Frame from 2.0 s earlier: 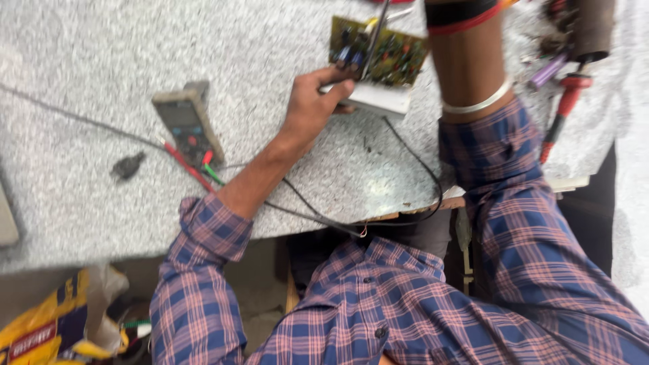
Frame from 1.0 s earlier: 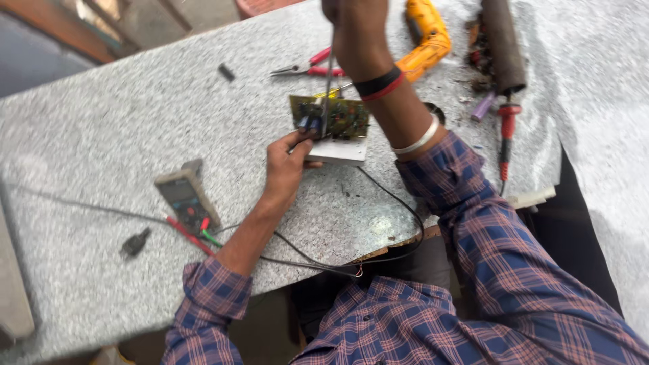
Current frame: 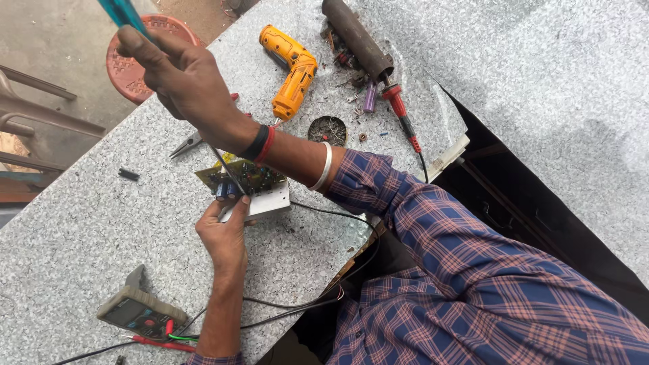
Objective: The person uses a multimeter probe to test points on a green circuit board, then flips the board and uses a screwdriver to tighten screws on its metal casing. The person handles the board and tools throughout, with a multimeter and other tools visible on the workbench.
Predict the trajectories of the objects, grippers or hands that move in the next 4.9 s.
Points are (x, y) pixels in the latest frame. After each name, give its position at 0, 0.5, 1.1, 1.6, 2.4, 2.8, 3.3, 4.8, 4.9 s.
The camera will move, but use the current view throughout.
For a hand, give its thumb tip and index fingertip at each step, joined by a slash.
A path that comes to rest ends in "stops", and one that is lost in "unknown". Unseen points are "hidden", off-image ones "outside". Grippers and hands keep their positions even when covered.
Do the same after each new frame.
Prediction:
long screwdriver with teal handle: (180, 101) (191, 91) (182, 97) (198, 93) (198, 94) (193, 96) (204, 98) (192, 107) (192, 106)
right hand: (138, 42)/(122, 55) (179, 25)/(130, 59) (162, 60)/(147, 43) (168, 61)/(167, 44) (188, 45)/(151, 68) (177, 73)/(165, 65) (207, 78)/(186, 97) (188, 99)/(187, 96) (189, 98)/(187, 95)

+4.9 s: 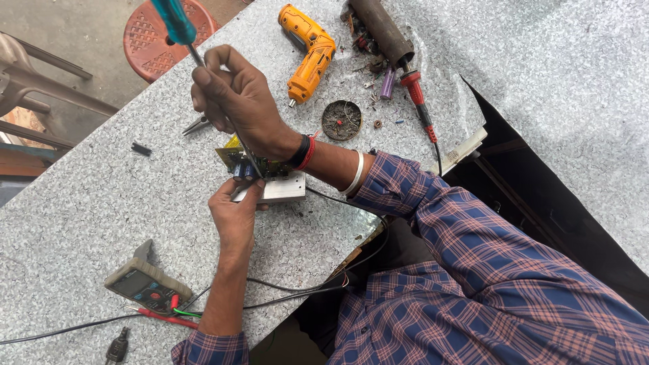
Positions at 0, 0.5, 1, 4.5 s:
long screwdriver with teal handle: (208, 83) (208, 81) (234, 69) hidden
green circuit board with metal heat sink: (266, 174) (267, 174) (280, 165) (286, 160)
left hand: (260, 180)/(258, 174) (262, 180)/(260, 174) (273, 173)/(273, 169) (267, 173)/(256, 166)
right hand: (205, 74)/(203, 72) (217, 71)/(199, 83) (240, 54)/(218, 64) unknown

